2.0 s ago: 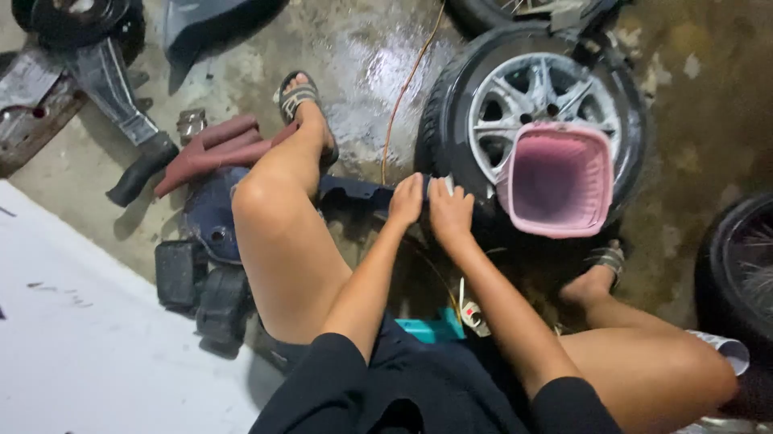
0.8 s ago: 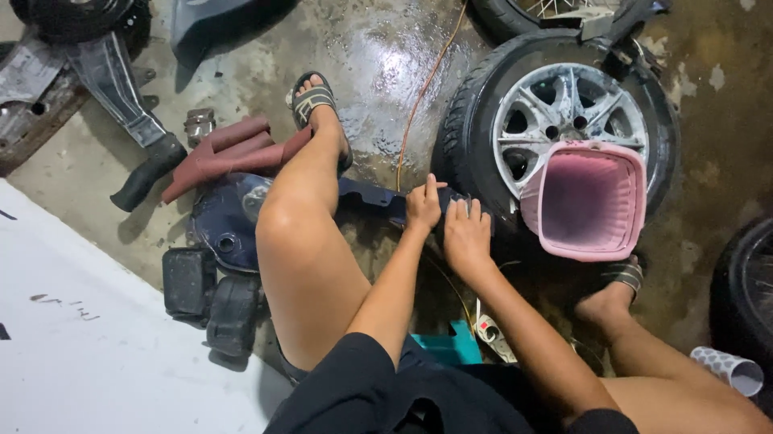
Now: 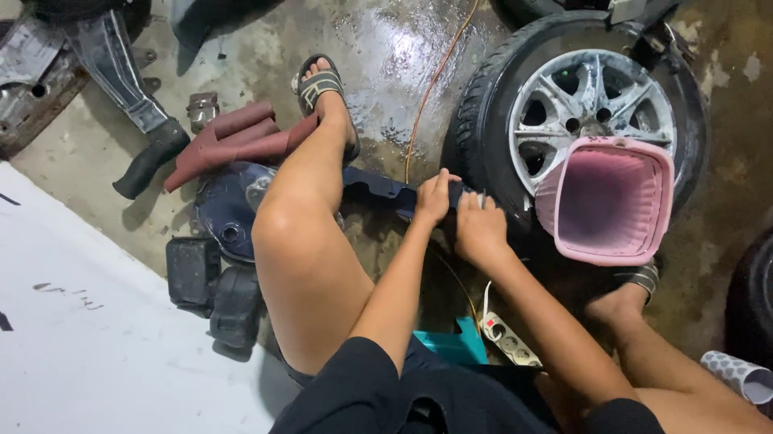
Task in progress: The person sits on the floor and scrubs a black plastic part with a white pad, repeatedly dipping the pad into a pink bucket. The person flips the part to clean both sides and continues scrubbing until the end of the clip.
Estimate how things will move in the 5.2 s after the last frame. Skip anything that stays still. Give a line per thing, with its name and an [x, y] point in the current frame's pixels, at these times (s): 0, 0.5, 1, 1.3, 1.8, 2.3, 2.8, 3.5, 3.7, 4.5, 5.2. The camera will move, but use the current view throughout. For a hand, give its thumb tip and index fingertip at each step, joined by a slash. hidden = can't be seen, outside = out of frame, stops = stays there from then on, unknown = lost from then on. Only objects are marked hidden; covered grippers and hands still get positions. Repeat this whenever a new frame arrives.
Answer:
left hand: [443, 169]/[461, 178] [459, 171]/[468, 182] [465, 168]/[466, 180] [466, 168]/[466, 178] [464, 167]/[465, 178] [463, 167]/[463, 179] [460, 168]/[464, 181] stops
right hand: [463, 240]/[468, 197] [470, 213]/[469, 192] [451, 223]/[466, 194] [461, 222]/[468, 194] [462, 215]/[468, 196] [461, 232]/[469, 197] [461, 216]/[467, 200] [453, 236]/[470, 195] [454, 239]/[472, 194] [467, 212]/[475, 189] [460, 219]/[466, 199]

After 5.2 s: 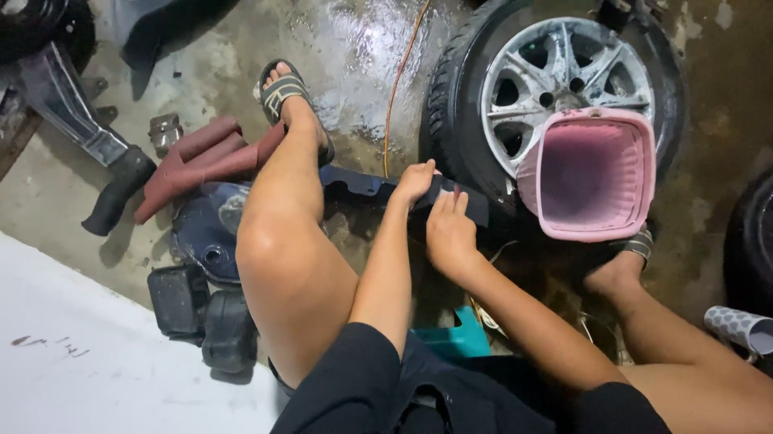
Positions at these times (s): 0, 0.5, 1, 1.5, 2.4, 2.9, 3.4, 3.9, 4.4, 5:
long black plastic part: [391, 190] [392, 191] [393, 191] [390, 194] [394, 192] [395, 192] [395, 190] [394, 187] [395, 193] [431, 195]
white scrubbing pad: [448, 190] [452, 191] [452, 192] [454, 188] [453, 192] [451, 200] [461, 174] [447, 188] [450, 188] [484, 218]
right hand: [440, 215]/[443, 193] [439, 246]/[445, 194] [443, 214]/[446, 192] [447, 214]/[450, 188] [449, 217]/[447, 194] [447, 221]/[446, 197] [461, 234]/[453, 174] [441, 219]/[439, 190] [441, 223]/[443, 191] [503, 253]/[474, 231]

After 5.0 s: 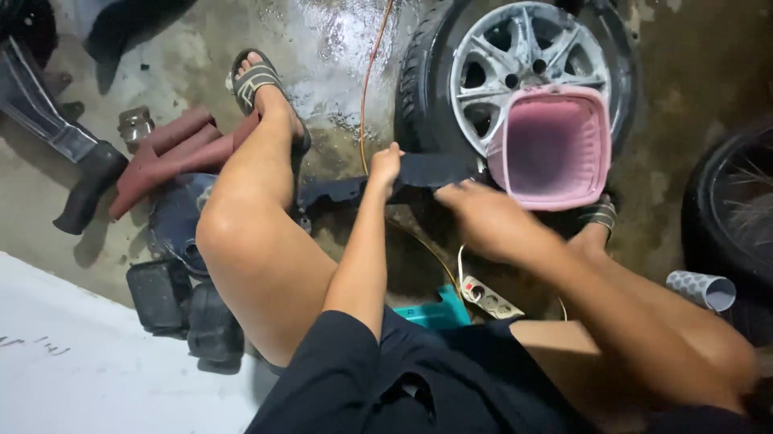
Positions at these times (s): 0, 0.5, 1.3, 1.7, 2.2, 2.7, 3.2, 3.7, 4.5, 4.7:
long black plastic part: [402, 176] [458, 201] [493, 240] [495, 247] [460, 223] [477, 216] [469, 205] [403, 191] [391, 188] [385, 184]
white scrubbing pad: [452, 189] [597, 202] [579, 231] [589, 223] [535, 202] [572, 195] [535, 220] [482, 216] [482, 206] [469, 182]
left hand: [393, 144]/[405, 154] [463, 151]/[472, 175] [519, 168]/[523, 197] [509, 168]/[518, 201] [471, 167]/[478, 182] [466, 231]/[494, 169] [456, 210]/[496, 173] [463, 208]/[480, 192] [452, 193]/[451, 196] [438, 184]/[446, 170]
right hand: [471, 221]/[444, 202] [592, 226]/[583, 187] [567, 266]/[546, 226] [595, 243]/[562, 204] [497, 215]/[497, 195] [552, 208]/[553, 176] [529, 233]/[512, 212] [507, 241]/[480, 219] [478, 264]/[461, 204] [457, 222]/[458, 189]

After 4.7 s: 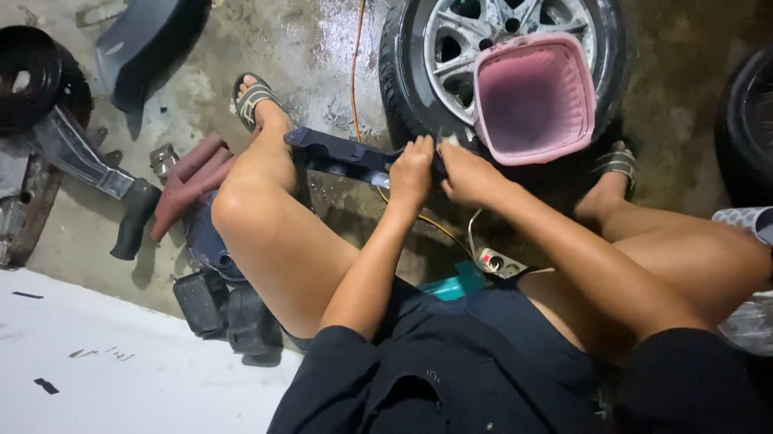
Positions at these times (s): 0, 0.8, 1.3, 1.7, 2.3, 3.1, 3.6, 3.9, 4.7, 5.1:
long black plastic part: [374, 163] [383, 170] [391, 184] [387, 171] stops
white scrubbing pad: [449, 143] [442, 142] [447, 169] [431, 142] [439, 136] [439, 145] [440, 142] [436, 146] [443, 128] [436, 128]
left hand: [425, 153]/[430, 138] [417, 158]/[423, 139] [430, 178]/[432, 156] [421, 159]/[415, 134] [422, 155]/[418, 135] [431, 158]/[420, 136] [429, 154]/[419, 134] stops
right hand: [445, 184]/[441, 153] [424, 182]/[431, 149] [443, 206]/[437, 173] [428, 179]/[421, 142] [441, 193]/[428, 136] [449, 209]/[432, 151] [448, 208]/[431, 145] [444, 216]/[427, 152] [445, 194]/[428, 130] [430, 173]/[424, 125]

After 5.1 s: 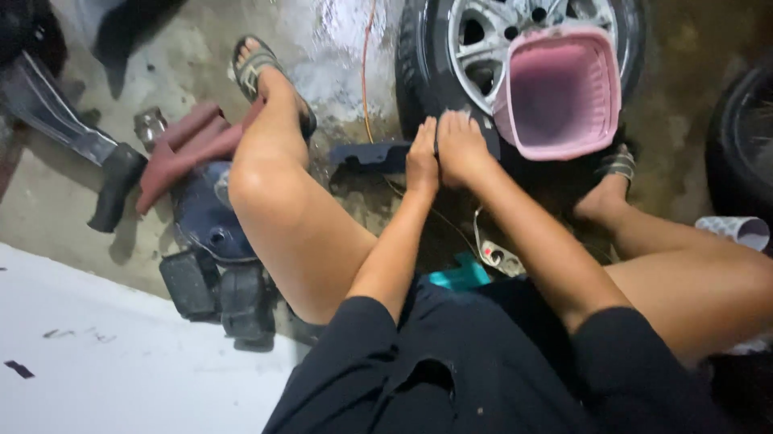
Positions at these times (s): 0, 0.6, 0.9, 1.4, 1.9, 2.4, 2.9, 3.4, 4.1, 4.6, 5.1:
white scrubbing pad: [457, 116] [456, 127] [455, 141] [455, 132] [456, 139] [458, 124] [552, 98] [488, 102] [455, 133] [458, 125] [462, 123]
right hand: [445, 162]/[445, 112] [442, 152]/[444, 123] [449, 179]/[447, 149] [442, 156]/[443, 131] [443, 177]/[445, 148] [447, 150]/[447, 123] [533, 118]/[534, 102] [482, 129]/[473, 111] [447, 165]/[446, 138] [452, 152]/[449, 127] [453, 159]/[449, 127]

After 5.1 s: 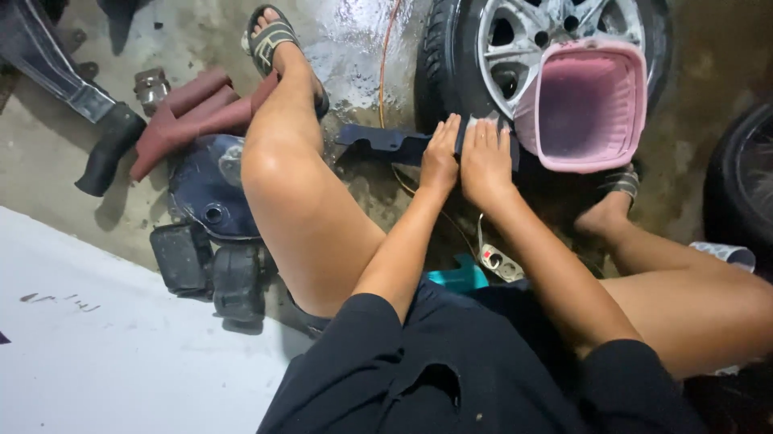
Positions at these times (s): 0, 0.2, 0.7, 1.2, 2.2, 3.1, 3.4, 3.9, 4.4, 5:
long black plastic part: [418, 145] [418, 145] [418, 143] [416, 143] [416, 143] [418, 145] [418, 145] [418, 143] [416, 141] [468, 139]
white scrubbing pad: [486, 123] [479, 132] [484, 116] [482, 114] [475, 136] [475, 135] [475, 140] [475, 139] [496, 148] [540, 143]
left hand: [455, 143]/[456, 117] [457, 142]/[457, 116] [459, 141]/[455, 115] [457, 143]/[457, 117] [457, 139]/[456, 113] [457, 140]/[458, 116] [458, 142]/[457, 115] [463, 143]/[457, 115] [449, 143]/[459, 116] [480, 150]/[483, 109]
right hand: [472, 158]/[472, 126] [468, 160]/[468, 134] [475, 173]/[473, 115] [471, 182]/[471, 117] [463, 197]/[464, 140] [462, 207]/[464, 138] [461, 204]/[463, 144] [461, 173]/[464, 143] [506, 181]/[488, 161] [556, 200]/[543, 165]

